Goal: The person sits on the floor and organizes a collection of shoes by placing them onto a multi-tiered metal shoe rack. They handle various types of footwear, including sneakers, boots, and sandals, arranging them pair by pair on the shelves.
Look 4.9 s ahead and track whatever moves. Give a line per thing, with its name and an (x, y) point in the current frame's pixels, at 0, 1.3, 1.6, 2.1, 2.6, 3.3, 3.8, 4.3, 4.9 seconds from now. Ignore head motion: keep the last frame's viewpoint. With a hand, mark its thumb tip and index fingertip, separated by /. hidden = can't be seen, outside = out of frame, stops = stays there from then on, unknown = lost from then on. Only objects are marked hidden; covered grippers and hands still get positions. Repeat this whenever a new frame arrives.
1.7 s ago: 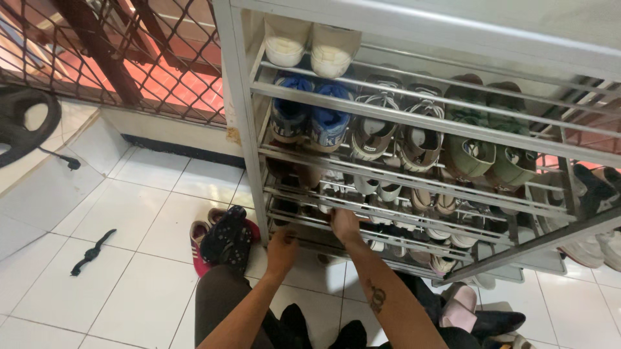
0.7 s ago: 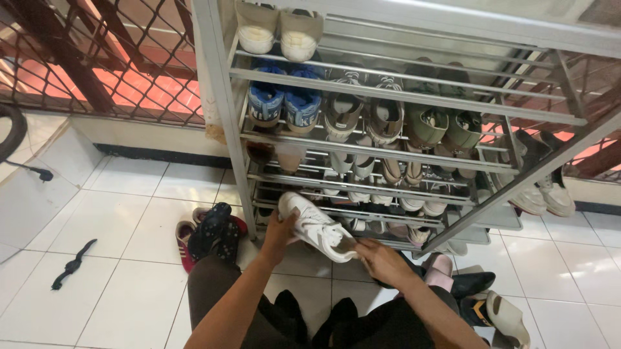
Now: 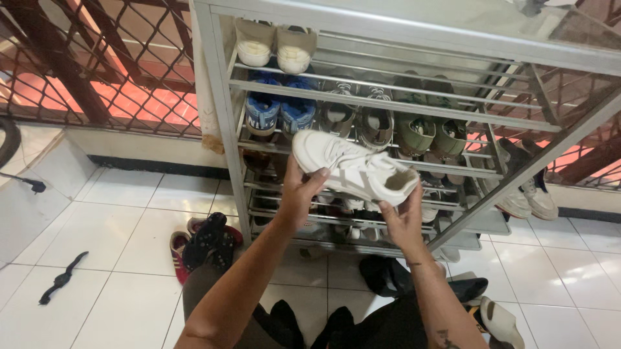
white sneaker with grey panels: (353, 168) (365, 62) (345, 57) (338, 57) (341, 53) stops
white sneaker with grey panels: hidden hidden hidden hidden hidden hidden (324, 198) (326, 210) (331, 229)
left hand: (324, 170)/(313, 144) (347, 66)/(346, 65) (332, 62)/(337, 67) (329, 59)/(333, 46) (324, 136)/(328, 119) (313, 213)/(316, 202) (309, 215)/(311, 207) (308, 219)/(309, 210) (319, 216)/(312, 216)
right hand: (380, 201)/(408, 170) (348, 73)/(395, 50) (337, 73)/(373, 45) (333, 63)/(360, 47) (351, 140)/(359, 127) (339, 211)/(341, 204) (325, 205)/(330, 205) (335, 214)/(335, 208) (357, 251)/(355, 244)

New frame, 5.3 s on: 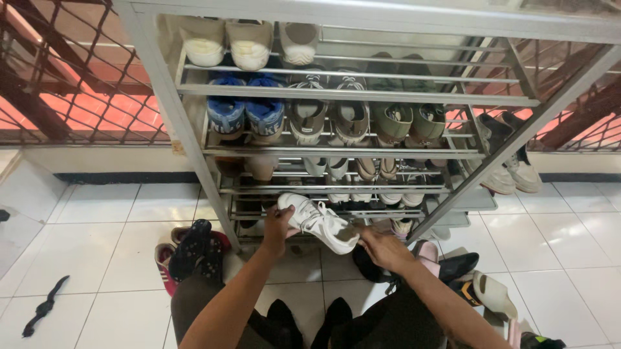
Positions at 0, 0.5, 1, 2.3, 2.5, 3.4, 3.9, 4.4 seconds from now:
white sneaker with grey panels: (317, 222) (337, 189) (387, 114) (345, 40) (345, 40) (336, 44) stops
cream chunky sneaker: hidden hidden hidden (335, 186) (335, 186) (335, 186) (335, 189) (325, 203)
left hand: (293, 208)/(287, 205) (303, 184)/(283, 168) (350, 102)/(330, 64) (313, 88)/(313, 53) (315, 87)/(314, 53) (305, 220)/(311, 210) (302, 223)/(304, 213) (305, 225)/(308, 214)
right hand: (360, 245)/(356, 228) (366, 215)/(383, 188) (411, 163)/(440, 134) (338, 48)/(355, 37) (335, 51)/(358, 30) (340, 206)/(345, 199) (339, 202)/(344, 201) (351, 223)/(348, 215)

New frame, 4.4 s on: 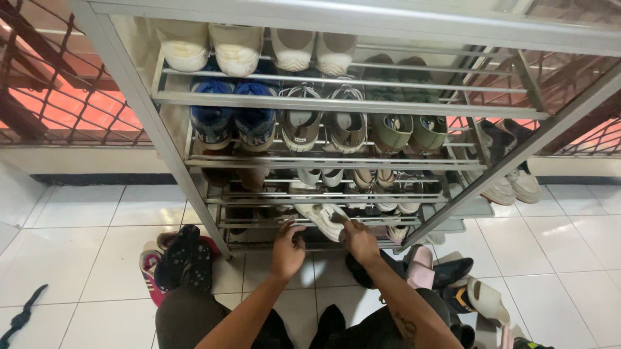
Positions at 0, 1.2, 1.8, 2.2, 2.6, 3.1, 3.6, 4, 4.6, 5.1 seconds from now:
cream chunky sneaker: (321, 215) (331, 225) (401, 183) (433, 116) (406, 73) (395, 58) (396, 54) (387, 60) stops
cream chunky sneaker: hidden hidden hidden hidden hidden hidden hidden (391, 211) (391, 211) (367, 210)
left hand: (300, 236)/(303, 225) (284, 189)/(288, 186) (361, 145)/(345, 111) (397, 127)/(388, 81) (382, 104)/(380, 57) (377, 92)/(375, 68) (377, 75)/(372, 76) (383, 138)/(388, 122) (346, 219)/(347, 209) (329, 229)/(326, 217)
right hand: (348, 233)/(345, 224) (366, 249)/(392, 212) (408, 224)/(466, 212) (418, 157)/(481, 142) (389, 83)/(442, 55) (396, 62)/(418, 54) (393, 57)/(411, 48) (424, 137)/(442, 118) (386, 228)/(390, 222) (354, 211)/(364, 215)

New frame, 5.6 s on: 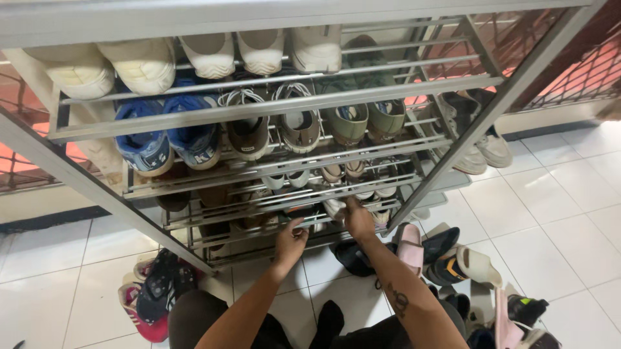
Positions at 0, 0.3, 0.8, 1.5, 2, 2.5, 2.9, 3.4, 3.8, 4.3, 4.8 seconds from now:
cream chunky sneaker: (335, 206) (333, 219) (335, 242) (426, 133) (397, 71) (383, 55) (376, 45) (371, 48) stops
left hand: (307, 229)/(303, 218) (308, 231)/(300, 216) (295, 222)/(293, 214) (397, 147)/(378, 92) (391, 120)/(368, 63) (376, 96)/(359, 60) (366, 87)/(364, 66) (364, 100)/(368, 76) (349, 192)/(356, 178) (321, 232)/(325, 222) (317, 238)/(320, 228)
right hand: (345, 209)/(345, 203) (359, 232)/(359, 223) (378, 260)/(378, 251) (458, 192)/(475, 179) (410, 96)/(425, 73) (390, 76)/(413, 55) (383, 59)/(399, 43) (392, 92)/(402, 77) (386, 191)/(390, 187) (365, 204)/(372, 197) (365, 201)/(367, 197)

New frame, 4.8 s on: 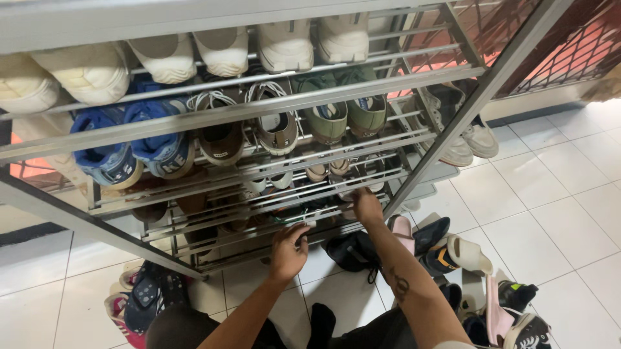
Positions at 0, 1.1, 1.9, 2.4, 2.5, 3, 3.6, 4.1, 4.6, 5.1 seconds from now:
white perforated lace-up sneaker: (346, 191) (367, 239) (434, 89) (422, 58) (422, 53) (407, 32) stops
white perforated lace-up sneaker: (374, 176) (374, 176) (374, 176) (374, 176) (374, 176) (374, 176) (374, 176) (374, 176) (372, 181) (366, 189)
left hand: (306, 238)/(308, 227) (329, 220)/(315, 187) (413, 121)/(409, 69) (410, 108)/(398, 46) (409, 100)/(399, 39) (406, 106)/(398, 52) (382, 135)/(392, 99) (339, 222)/(341, 201) (343, 225)/(344, 208) (329, 228)/(330, 210)
right hand: (354, 196)/(357, 192) (425, 257)/(425, 243) (442, 126)/(465, 107) (435, 64)/(459, 39) (432, 57)/(453, 32) (412, 35)/(432, 17) (418, 116)/(435, 90) (391, 204)/(396, 198) (369, 196)/(376, 185) (382, 213)/(382, 206)

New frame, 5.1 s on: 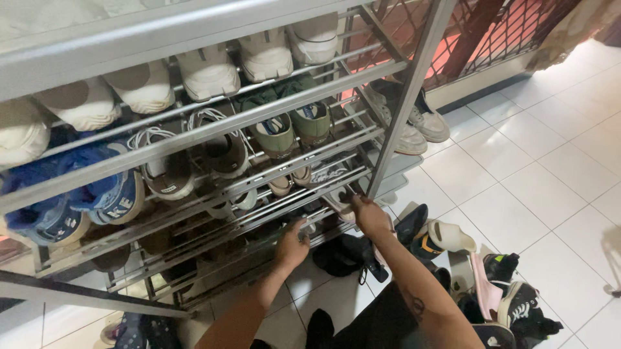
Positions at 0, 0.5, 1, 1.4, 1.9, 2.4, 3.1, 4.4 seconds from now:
white perforated lace-up sneaker: (313, 40) (313, 40) (313, 40) (313, 40) (313, 40) (311, 37) (315, 42) (333, 39)
white perforated lace-up sneaker: (337, 191) (340, 239) (385, 167) (396, 96) (380, 45) (386, 37) (373, 37) (376, 28)
left hand: (307, 236)/(305, 218) (311, 246)/(294, 222) (342, 160)/(319, 116) (381, 115)/(368, 67) (340, 72)/(339, 28) (321, 64)/(327, 33) (330, 36)/(326, 38) (293, 197)/(300, 177)
right hand: (357, 210)/(356, 204) (395, 250)/(386, 240) (439, 219)/(443, 196) (433, 146)/(443, 123) (397, 64)/(417, 20) (373, 75)/(405, 45) (361, 74)/(401, 37) (352, 112)/(363, 83)

